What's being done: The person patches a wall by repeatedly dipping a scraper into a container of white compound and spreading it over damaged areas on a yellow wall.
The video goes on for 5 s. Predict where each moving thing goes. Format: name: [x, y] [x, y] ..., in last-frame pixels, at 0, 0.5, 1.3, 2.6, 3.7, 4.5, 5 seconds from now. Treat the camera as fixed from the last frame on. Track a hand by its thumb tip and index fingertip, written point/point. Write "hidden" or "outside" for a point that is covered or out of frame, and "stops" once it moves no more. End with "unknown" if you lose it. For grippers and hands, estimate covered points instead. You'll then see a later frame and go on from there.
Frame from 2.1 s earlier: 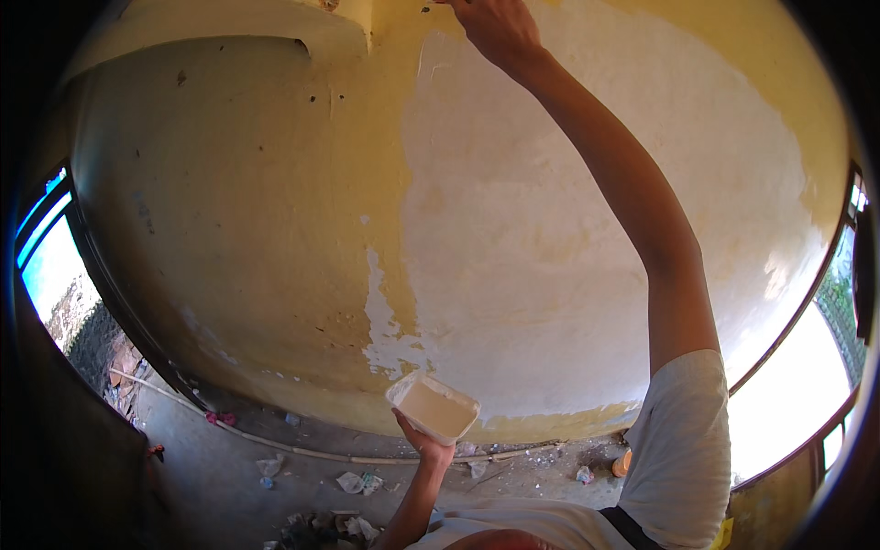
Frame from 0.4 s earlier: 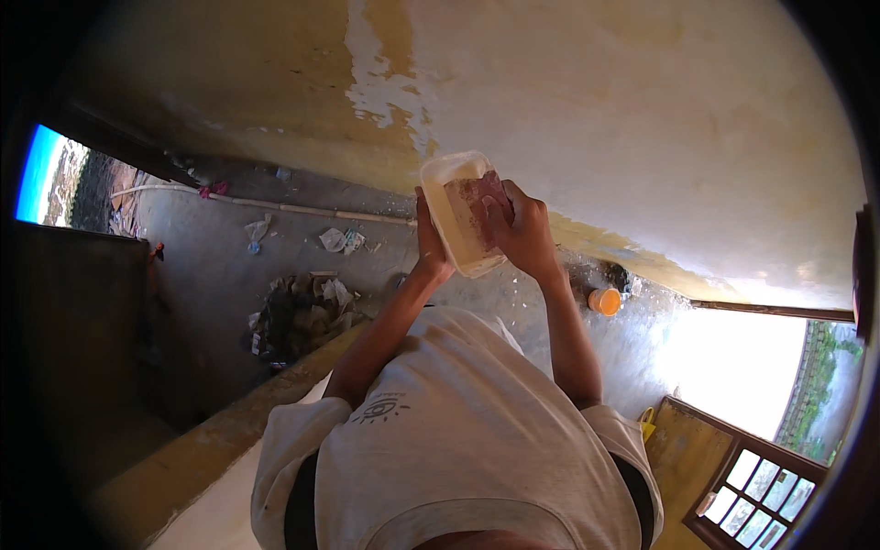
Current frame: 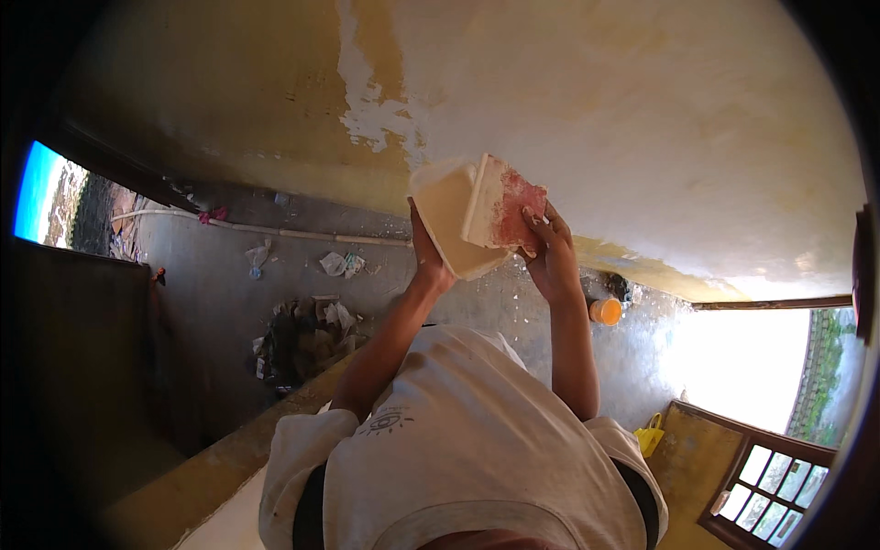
white plastic container of compound: [455, 220] [446, 200] [399, 213] [446, 251] [491, 195] [440, 203] [447, 211]
red plastic scraper: [503, 206] [533, 18] hidden [473, 227] [627, 112] hidden hidden
left hand: [422, 195]/[471, 180] [393, 194]/[424, 166] [351, 218]/[380, 186] [397, 233]/[440, 211] [441, 185]/[478, 167] [390, 199]/[421, 173] [398, 206]/[435, 181]
right hand: [533, 209]/[523, 194] [576, 37]/[565, 17] unknown

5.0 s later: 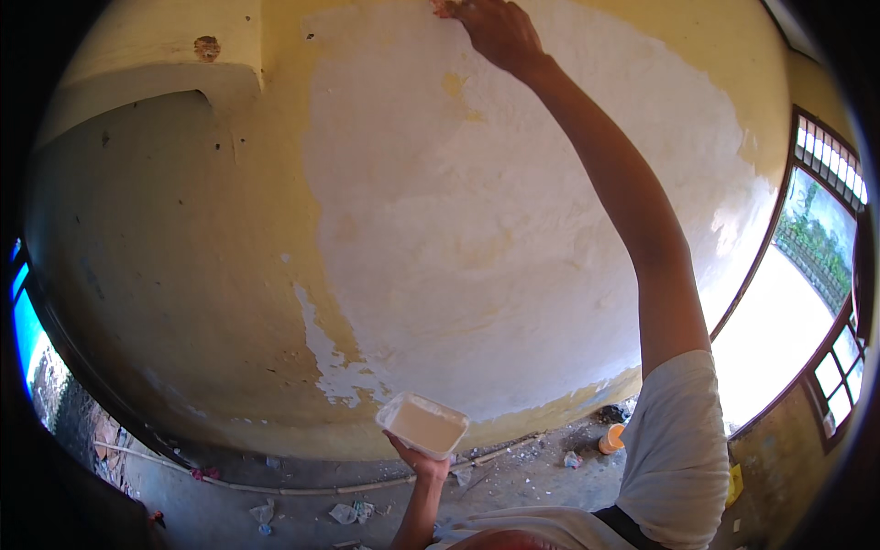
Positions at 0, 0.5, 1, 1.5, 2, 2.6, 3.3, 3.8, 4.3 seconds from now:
white plastic container of compound: [422, 426] [417, 428] [403, 433] [406, 429] [403, 436] [439, 450] [406, 425] [373, 427] [366, 447]
red plastic scraper: [444, 7] [420, 124] [398, 106] [344, 6] [373, 275] [449, 438] [431, 392] [329, 61] [323, 88]
left hand: [384, 434]/[404, 408] [379, 436]/[396, 411] [366, 443]/[382, 417] [369, 438]/[385, 411] [363, 444]/[380, 417] [404, 446]/[428, 424] [367, 434]/[382, 402] [336, 442]/[346, 411] [332, 463]/[342, 433]
right hand: [472, 17]/[449, 6] [453, 140]/[419, 120] [413, 134]/[387, 110] [374, 18]/[348, 3] [391, 284]/[380, 274] [451, 426]/[455, 422] [457, 399]/[444, 384] [353, 65]/[342, 48] [344, 112]/[316, 95]

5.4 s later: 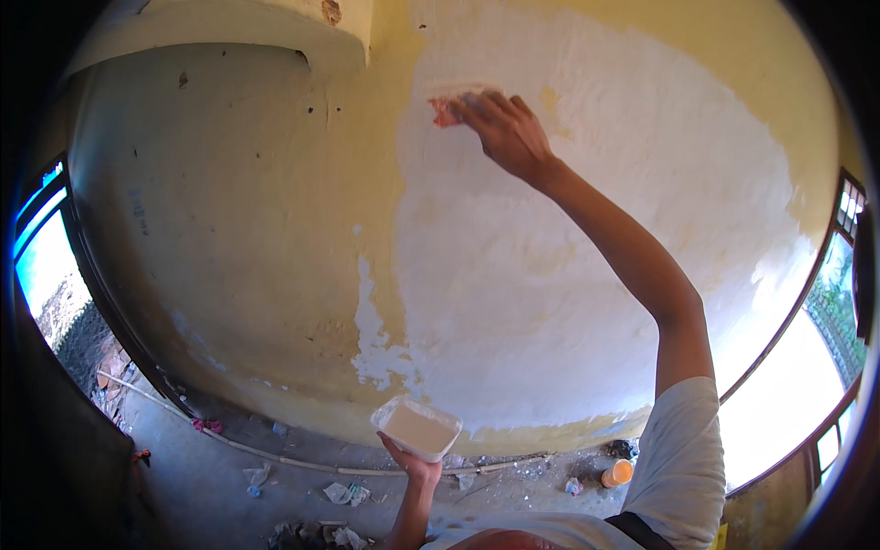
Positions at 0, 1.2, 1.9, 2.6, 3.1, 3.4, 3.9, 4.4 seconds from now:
white plastic container of compound: [417, 428] [415, 432] [413, 437] [437, 437] [448, 438] [447, 433] [422, 412] [407, 422]
red plastic scraper: [458, 103] [469, 79] [439, 47] [446, 416] [469, 419] [476, 407] [486, 55] [425, 101]
left hand: [378, 433]/[398, 410] [377, 438]/[396, 414] [374, 444]/[393, 419] [397, 433]/[423, 409] [411, 427]/[447, 406] [414, 424]/[441, 400] [383, 415]/[399, 390] [369, 428]/[386, 404]
right hand: [488, 127]/[456, 107] [491, 103]/[469, 82] [451, 71]/[435, 54] [459, 412]/[458, 402] [488, 412]/[483, 404] [501, 416]/[492, 404] [497, 69]/[497, 64] [445, 118]/[426, 103]

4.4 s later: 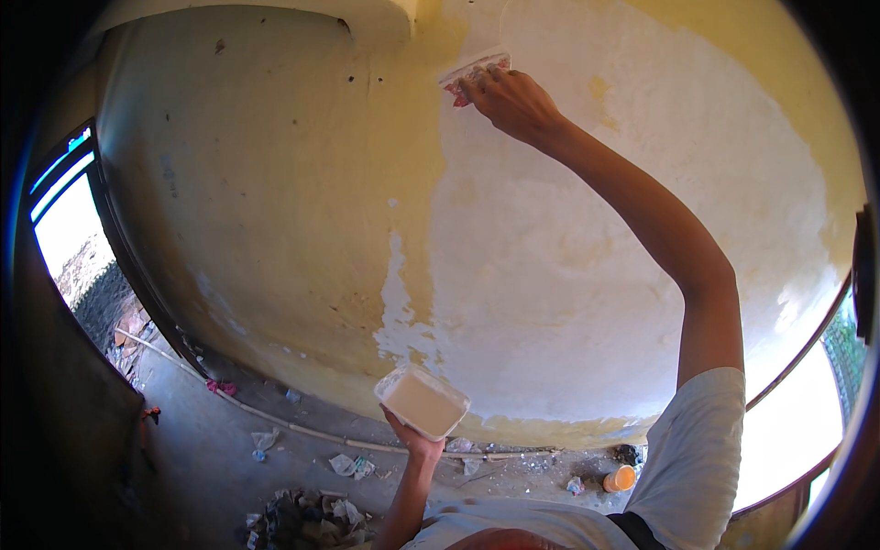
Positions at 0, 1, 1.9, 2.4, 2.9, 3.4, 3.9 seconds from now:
white plastic container of compound: [422, 401] [431, 406] [429, 409] [440, 407] [442, 414] [481, 441] [503, 448]
red plastic scraper: [470, 76] [465, 6] [460, 62] [471, 11] [497, 218] [502, 433] [532, 437]
left hand: [383, 404]/[403, 381] [392, 407]/[415, 384] [389, 411]/[412, 387] [400, 407]/[423, 385] [401, 412]/[426, 390] [447, 423]/[485, 410] [476, 429]/[510, 418]
right hand: [490, 95]/[471, 78] [494, 18]/outside [450, 81]/[439, 63] [500, 27]/[471, 7] [513, 222]/[511, 214] [515, 428]/[512, 414] [551, 438]/[553, 421]

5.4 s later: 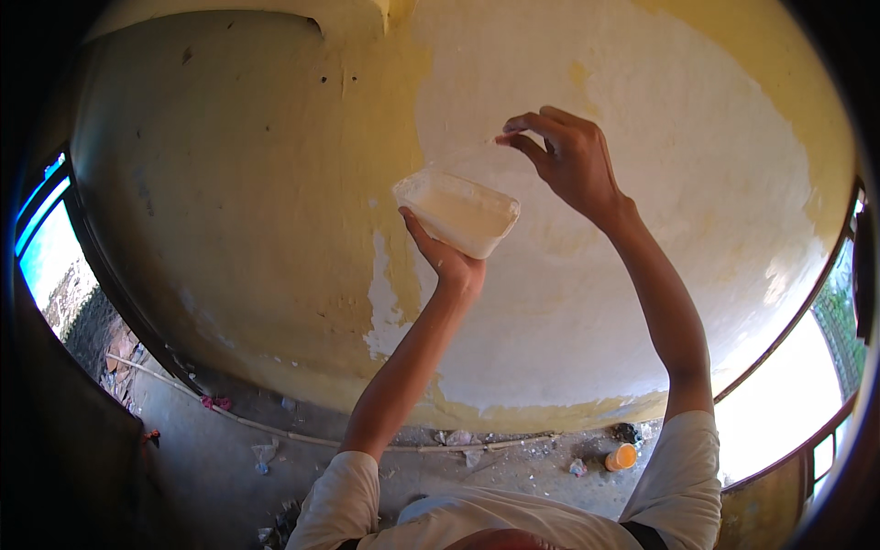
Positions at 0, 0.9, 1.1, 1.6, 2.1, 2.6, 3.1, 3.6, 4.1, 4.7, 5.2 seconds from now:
white plastic container of compound: [457, 212] [410, 234] [410, 240] [425, 244] [427, 252] [434, 259] [449, 258] [437, 266] [444, 268] [445, 274] [446, 289]
red plastic scraper: [505, 137] hidden hidden outside outside outside outside outside [500, 11] outside [470, 100]
left hand: [400, 212]/[431, 184] [357, 235]/[382, 213] [358, 241]/[386, 221] [374, 245]/[404, 226] [376, 252]/[404, 233] [383, 258]/[409, 238] [396, 257]/[426, 237] [387, 265]/[413, 245] [393, 263]/[423, 245] [395, 271]/[425, 251] [394, 290]/[421, 268]
right hand: [513, 143]/[515, 131] outside outside outside outside outside outside outside [516, 29]/[497, 17] outside [488, 120]/[466, 104]

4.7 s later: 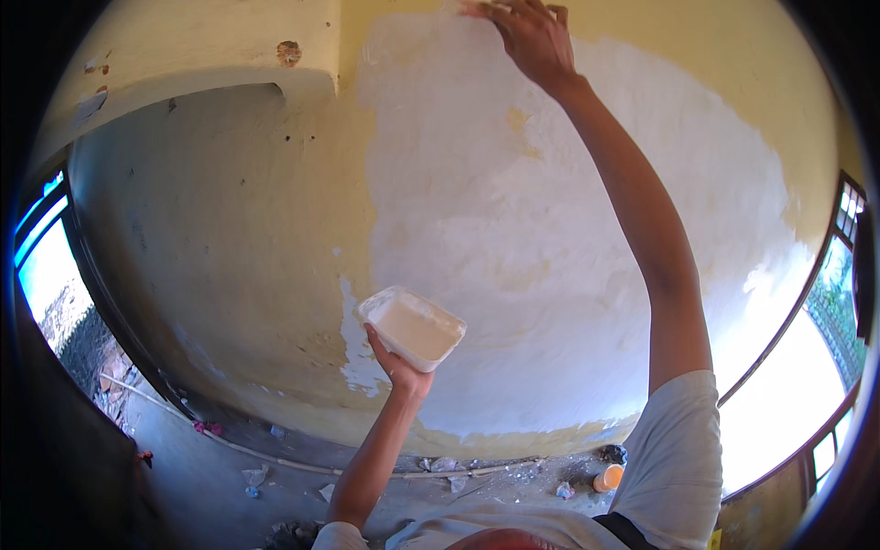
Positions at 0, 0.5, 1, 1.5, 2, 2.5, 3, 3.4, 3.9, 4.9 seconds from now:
white plastic container of compound: [413, 329] [414, 341] [391, 354] [389, 360] [393, 369] [407, 387] [418, 395] [427, 401] [390, 386] [387, 391]
red plastic scraper: [476, 8] [434, 162] [399, 33] [407, 123] [424, 200] [426, 376] [454, 406] [444, 391] [410, 374] [406, 380]
left hand: [366, 328]/[395, 306] [367, 343]/[392, 321] [347, 360]/[370, 336] [346, 362]/[369, 339] [350, 367]/[377, 346] [368, 378]/[399, 361] unknown
right hand: [502, 17]/[480, 5] [452, 180]/[430, 167] [428, 31]/[406, 28] [430, 135]/[411, 126] [448, 209]/[425, 198] [438, 376]/[439, 375] [468, 409]/[467, 400] [459, 393]/[458, 379] [445, 157]/[446, 134] [430, 123]/[423, 103]

